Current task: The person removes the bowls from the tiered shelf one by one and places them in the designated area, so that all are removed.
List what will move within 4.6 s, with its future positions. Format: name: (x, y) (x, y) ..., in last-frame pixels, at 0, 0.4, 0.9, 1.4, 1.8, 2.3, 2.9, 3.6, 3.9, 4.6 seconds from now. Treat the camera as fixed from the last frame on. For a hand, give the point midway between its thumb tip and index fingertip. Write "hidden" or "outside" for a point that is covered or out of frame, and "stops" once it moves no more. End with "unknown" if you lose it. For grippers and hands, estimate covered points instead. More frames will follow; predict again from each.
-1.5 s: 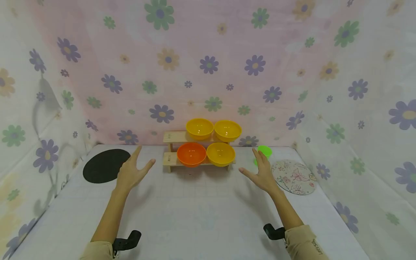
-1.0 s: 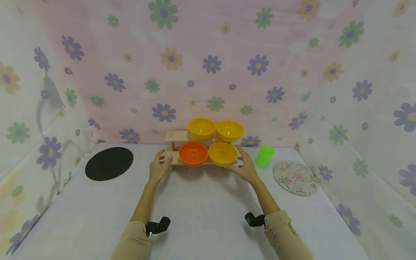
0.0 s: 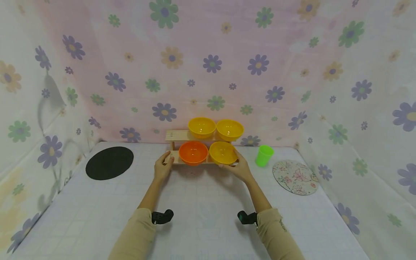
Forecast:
yellow plastic bowl: (223, 153) (225, 161) (213, 180) (192, 186) (184, 188) stops
orange plastic bowl: (194, 153) (194, 153) (194, 153) (194, 153) (194, 153) (194, 153) (193, 153) (197, 154) (204, 157) (215, 172)
right hand: (231, 157) (233, 165) (223, 184) (201, 190) (195, 192) (210, 162) (201, 154) (204, 156) (212, 160) (223, 176)

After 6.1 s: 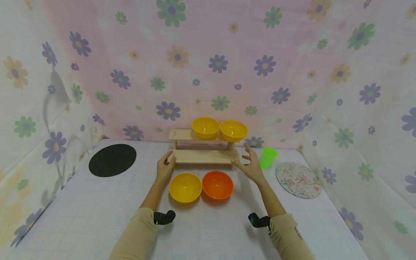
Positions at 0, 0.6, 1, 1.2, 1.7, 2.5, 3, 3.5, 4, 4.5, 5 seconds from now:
yellow plastic bowl: (233, 130) (233, 130) (233, 130) (234, 131) (237, 134) (247, 155) (249, 168) (248, 178) (247, 183) stops
right hand: (243, 153) (240, 136) (240, 133) (240, 134) (244, 137) (256, 158) (259, 172) (258, 183) (257, 187) (259, 174) (243, 147)

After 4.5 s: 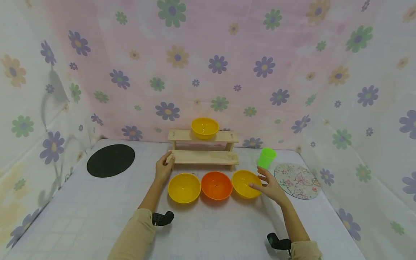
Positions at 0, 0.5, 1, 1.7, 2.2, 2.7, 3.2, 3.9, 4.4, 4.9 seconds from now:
yellow plastic bowl: (205, 129) (205, 129) (205, 129) (206, 128) (207, 129) (217, 136) (237, 150) (255, 163) (266, 170) (277, 177)
right hand: (258, 175) (243, 147) (225, 134) (213, 130) (214, 132) (226, 139) (247, 153) (265, 167) (276, 175) (286, 181)

